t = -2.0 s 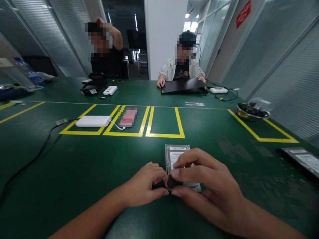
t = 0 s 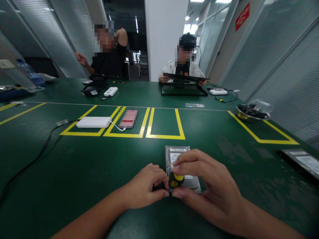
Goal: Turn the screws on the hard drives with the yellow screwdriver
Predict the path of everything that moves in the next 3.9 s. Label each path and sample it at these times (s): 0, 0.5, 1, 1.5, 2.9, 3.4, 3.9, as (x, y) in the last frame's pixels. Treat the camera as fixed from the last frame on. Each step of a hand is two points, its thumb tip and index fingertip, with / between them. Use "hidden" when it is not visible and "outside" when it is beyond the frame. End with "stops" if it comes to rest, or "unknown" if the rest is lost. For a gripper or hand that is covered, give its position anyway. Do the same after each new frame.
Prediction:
yellow and black screwdriver: (175, 181) (176, 178) (176, 181) (176, 180) (237, 156) (235, 151) (228, 153)
left hand: (169, 193)/(169, 188) (168, 193)/(168, 190) (167, 193)/(167, 190) (165, 193)/(167, 189) (166, 198)/(167, 190) (165, 191)/(162, 189) (168, 185)/(167, 186)
right hand: (177, 192)/(172, 173) (177, 187)/(172, 169) (179, 189)/(173, 173) (177, 190)/(174, 173) (242, 168)/(245, 144) (232, 154)/(237, 151) (226, 157)/(229, 154)

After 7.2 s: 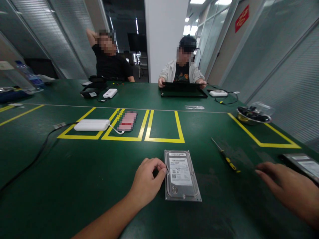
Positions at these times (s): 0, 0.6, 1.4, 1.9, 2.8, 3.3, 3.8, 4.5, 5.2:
yellow and black screwdriver: (227, 159) (225, 154) (190, 163) (187, 163) (178, 159) (175, 158) (171, 157) (168, 159) (167, 159)
right hand: (259, 170)/(257, 170) (226, 161)/(227, 158) (194, 165)/(193, 155) (192, 166)/(191, 155) (184, 158)/(179, 150) (182, 159)/(176, 147) (178, 156)/(170, 147) (175, 155)/(163, 150) (173, 157)/(167, 152)

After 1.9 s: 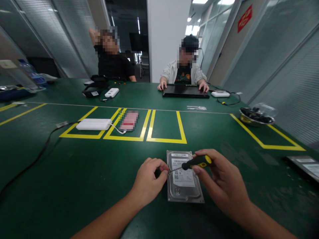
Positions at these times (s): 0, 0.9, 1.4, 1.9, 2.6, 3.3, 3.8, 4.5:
yellow and black screwdriver: (191, 164) (182, 160) (178, 159) (175, 158) (172, 160) stops
right hand: (196, 167)/(195, 156) (188, 160)/(183, 151) (186, 160)/(180, 148) (183, 157)/(174, 148) (180, 156)/(167, 151) (178, 158)/(171, 153) (177, 159)/(169, 149) (174, 157)/(174, 151)

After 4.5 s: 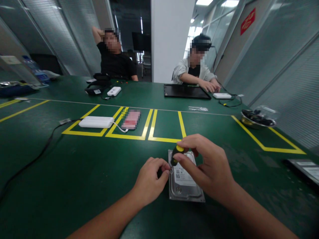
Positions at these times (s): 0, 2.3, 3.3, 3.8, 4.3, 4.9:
yellow and black screwdriver: (175, 157) (245, 163) stops
left hand: (166, 171)/(167, 173) (187, 207)/(194, 182) (188, 205)/(193, 182) (188, 206)/(192, 181) (187, 206)/(192, 182) (193, 200)/(193, 188)

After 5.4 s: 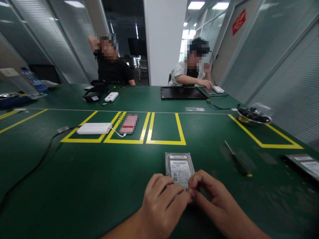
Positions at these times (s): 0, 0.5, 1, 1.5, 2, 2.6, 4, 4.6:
left hand: (188, 197)/(189, 198) (192, 197)/(191, 201) (183, 187)/(187, 188) (180, 184)/(184, 186) (183, 191)/(184, 194) (184, 196)/(185, 198) (201, 202)/(204, 206) (203, 204)/(202, 206)
right hand: (190, 188)/(192, 193) (192, 193)/(195, 198) (196, 190)/(193, 191) (198, 193)/(191, 193) (203, 188)/(196, 186) (201, 185)/(196, 183) (208, 180)/(202, 179) (219, 168)/(217, 165)

